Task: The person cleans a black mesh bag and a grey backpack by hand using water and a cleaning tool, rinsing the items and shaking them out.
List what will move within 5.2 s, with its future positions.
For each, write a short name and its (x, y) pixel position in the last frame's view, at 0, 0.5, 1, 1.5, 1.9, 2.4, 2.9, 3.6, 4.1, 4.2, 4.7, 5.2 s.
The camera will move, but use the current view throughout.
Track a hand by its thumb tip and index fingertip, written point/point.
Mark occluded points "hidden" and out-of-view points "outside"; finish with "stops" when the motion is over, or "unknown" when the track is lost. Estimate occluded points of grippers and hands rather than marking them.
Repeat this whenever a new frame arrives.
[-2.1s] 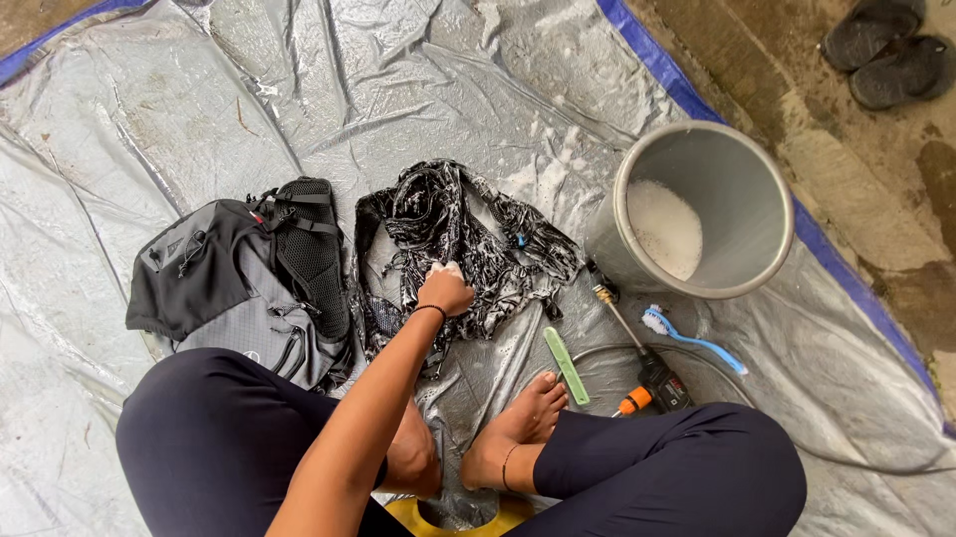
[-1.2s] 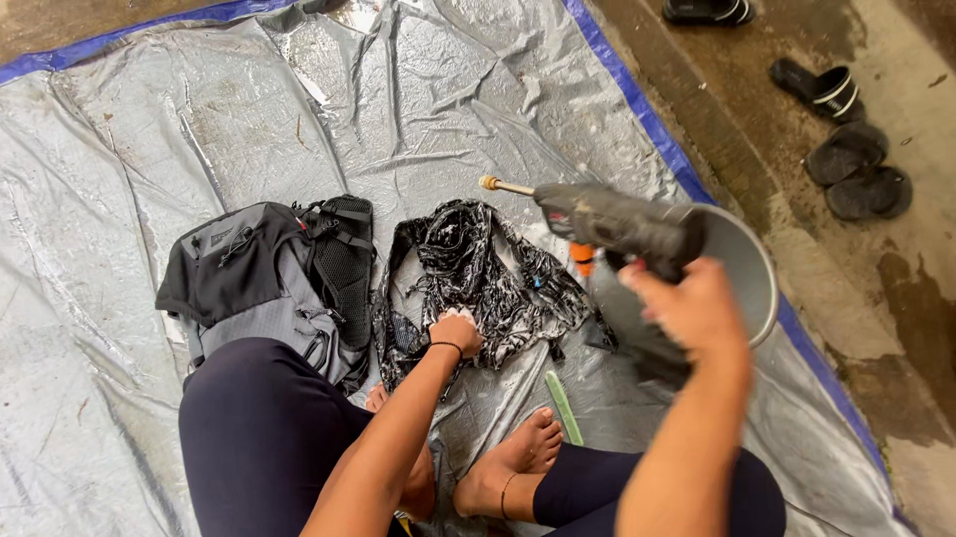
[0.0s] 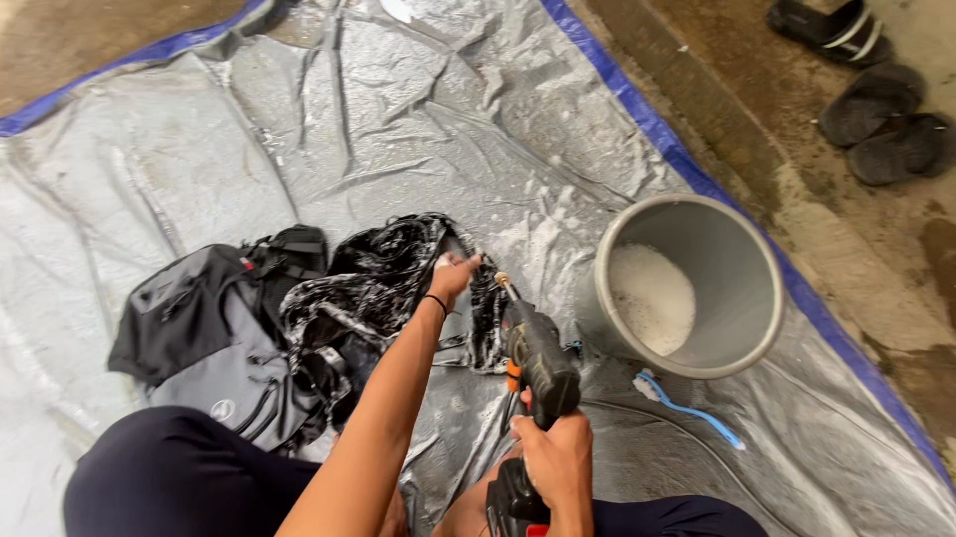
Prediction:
black mesh bag: (396, 298) (386, 288) (369, 278) (427, 171) (463, 260) (456, 259) (458, 262) (454, 261) (451, 258) stops
cordless pressure washer gun: (538, 365) (553, 363) (567, 367) (561, 367) (533, 411) (517, 439) (515, 423) (515, 467) (523, 462) (524, 463) (520, 456) (509, 447)
left hand: (483, 261)/(459, 261) (427, 216)/(429, 219) (361, 155)/(359, 174) (440, 165)/(408, 101) (442, 250)/(450, 204) (425, 305)/(426, 295) (420, 304)/(428, 290) (441, 228)/(459, 233) (440, 228)/(450, 220) (448, 226)/(459, 220) (473, 219)/(434, 235) (471, 212)/(430, 227)
right hand: (523, 428)/(523, 411) (536, 437)/(536, 408) (551, 448)/(551, 419) (540, 469)/(540, 430) (510, 494)/(508, 473) (489, 536)/(488, 511) (480, 515)/(483, 496) outside outside outside outside (466, 536)/outside

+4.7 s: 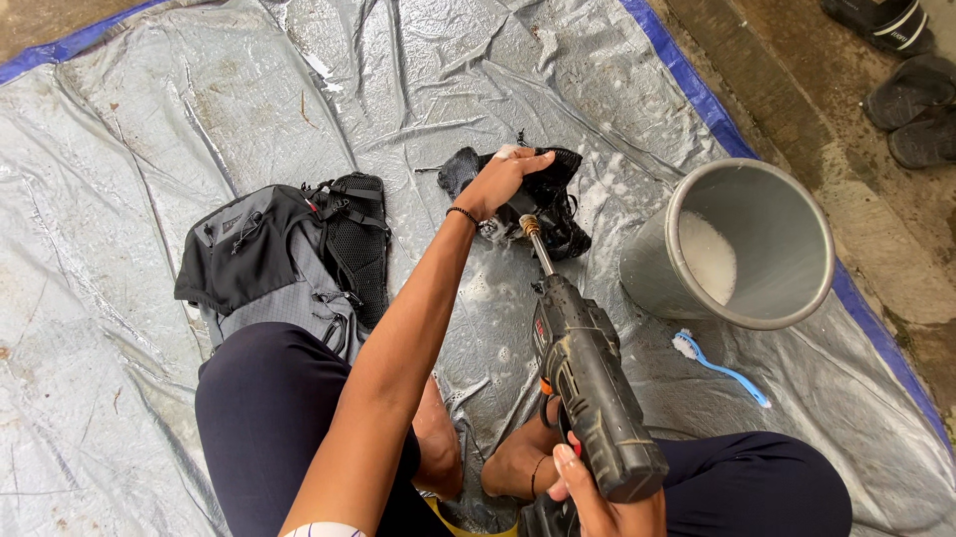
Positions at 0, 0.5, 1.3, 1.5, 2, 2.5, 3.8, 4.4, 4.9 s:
black mesh bag: (530, 198) (531, 202) (531, 211) (535, 198) (518, 197) (536, 201) (515, 223) (516, 228) (507, 234)
cordless pressure washer gun: (590, 385) (574, 379) (592, 367) (597, 363) (574, 370) (585, 380) (584, 391) (581, 398) (564, 401)
left hand: (557, 163)/(517, 176) (561, 154)/(519, 166) (563, 182)/(541, 177) (541, 215)/(540, 170) (510, 210)/(501, 184) (544, 196)/(546, 193) (517, 233)/(499, 226) (510, 225)/(497, 233) (498, 305)/(502, 314)
right hand: (566, 467)/(560, 487) (552, 445)/(548, 452) (571, 426)/(561, 438) (573, 423)/(563, 435) (554, 434)/(546, 437) (562, 443)/(561, 445) (566, 451)/(559, 484) (561, 465)/(559, 469) (547, 471)/(551, 456)

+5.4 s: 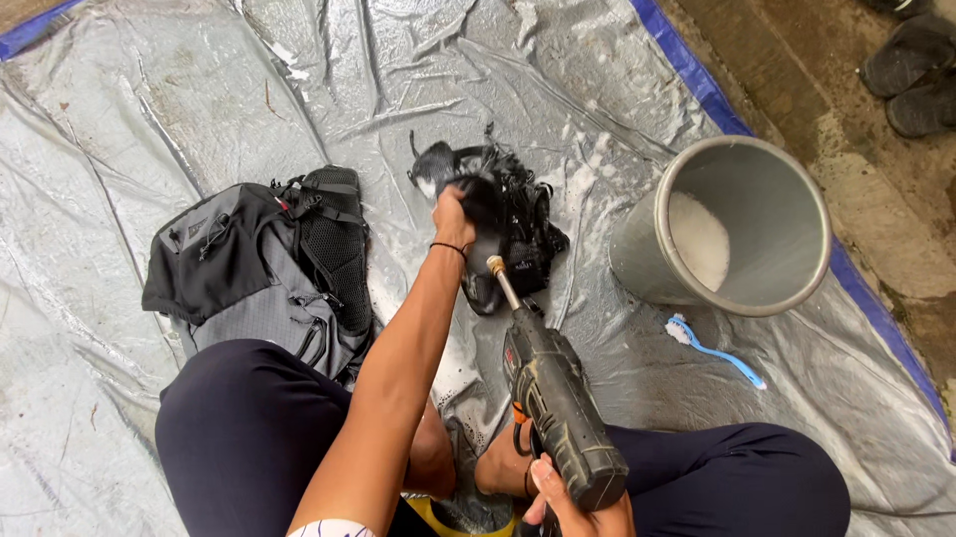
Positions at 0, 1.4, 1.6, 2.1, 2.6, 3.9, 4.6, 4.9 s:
black mesh bag: (500, 216) (459, 198) (449, 186) (455, 65) (484, 133) (496, 226) (483, 227) (477, 219)
cordless pressure washer gun: (560, 406) (505, 303) (528, 315) (592, 355) (630, 358) (524, 350) (564, 378) (566, 386)
left hand: (458, 199)/(456, 206) (414, 157)/(423, 177) (443, 133)/(442, 151) outside/(451, 20) (476, 102)/(477, 59) (428, 148)/(405, 108) (443, 211)/(416, 244) (440, 239)/(432, 237)
right hand: (542, 481)/(543, 472) (504, 373)/(552, 328) (520, 382)/(566, 340) (561, 464)/(643, 393) (600, 438)/(618, 418) (539, 406)/(554, 348) (572, 440)/(592, 380) (572, 450)/(590, 395)

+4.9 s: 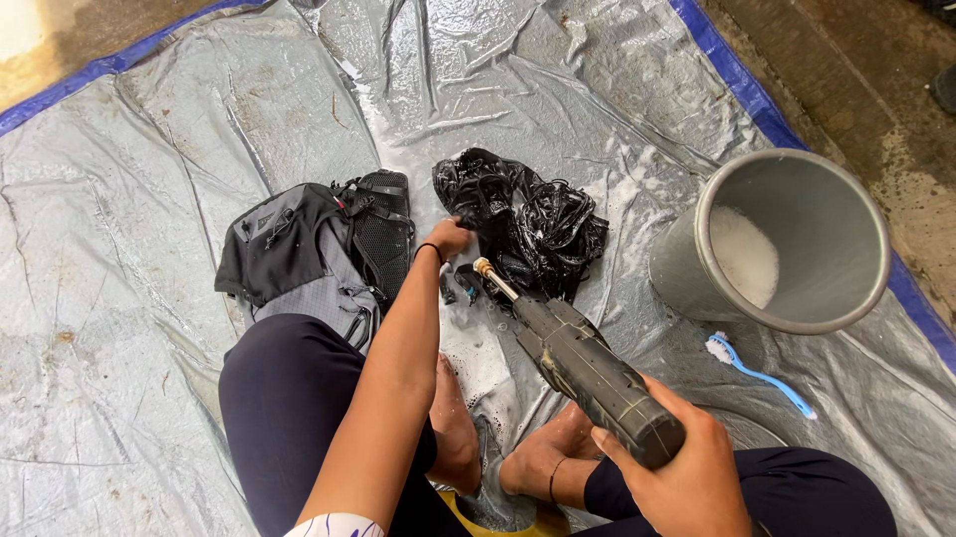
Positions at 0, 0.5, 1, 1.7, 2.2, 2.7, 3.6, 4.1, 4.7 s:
black mesh bag: (518, 221) (517, 218) (514, 222) (510, 225) (616, 84) (537, 144) (486, 181) (486, 191) (534, 112)
cordless pressure washer gun: (595, 376) (601, 374) (590, 370) (616, 358) (638, 363) (636, 361) (612, 351) (573, 359) (652, 364)
left hand: (481, 238)/(474, 236) (480, 228)/(448, 193) (458, 184)/(452, 177) (482, 237)/(473, 246) (554, 32)/outside unknown
right hand: (597, 437)/(619, 387) (603, 435)/(614, 414) (594, 428)/(613, 414) (613, 418)/(643, 398) (630, 424)/(660, 410) (627, 419)/(648, 395) (611, 422)/(627, 391) (583, 431)/(605, 367) (634, 435)/(676, 402)

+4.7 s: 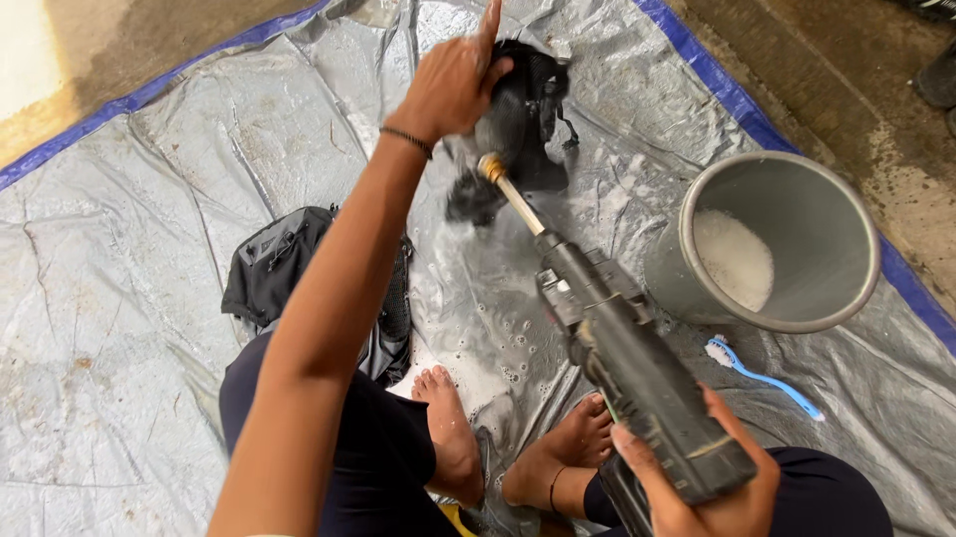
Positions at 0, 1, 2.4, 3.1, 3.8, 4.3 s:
black mesh bag: (515, 127) (478, 135) (464, 129) (474, 138) (476, 128) hidden
cordless pressure washer gun: (635, 365) (590, 338) (490, 295) (493, 270) (525, 278) (573, 298)
left hand: (518, 63)/(505, 16) (509, 43)/(496, 44) (494, 35)/(487, 27) (488, 46)/(479, 42) (472, 30)/(470, 35) unknown
right hand: (618, 437)/(660, 403) (567, 412)/(624, 378) (454, 358)/(513, 300) (475, 319)/(519, 264) (520, 335)/(556, 266) (564, 372)/(612, 290)

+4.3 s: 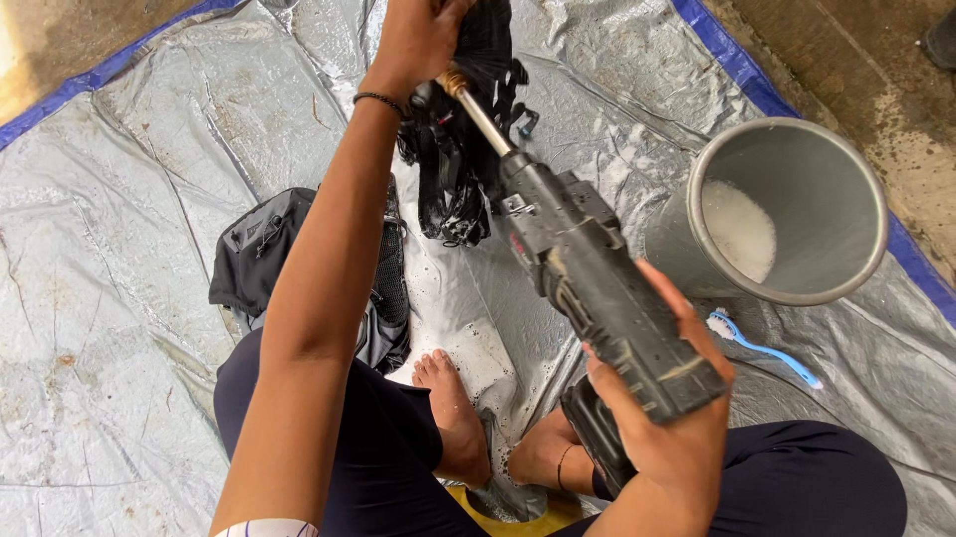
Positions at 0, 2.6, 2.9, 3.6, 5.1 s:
black mesh bag: hidden hidden hidden (485, 143) (465, 124)
cordless pressure washer gun: (597, 283) (559, 278) (608, 280) (548, 272) (545, 272)
right hand: (590, 362)/(640, 274) (563, 330)/(575, 261) (599, 353)/(633, 266) (554, 321)/(565, 260) (553, 322)/(559, 261)

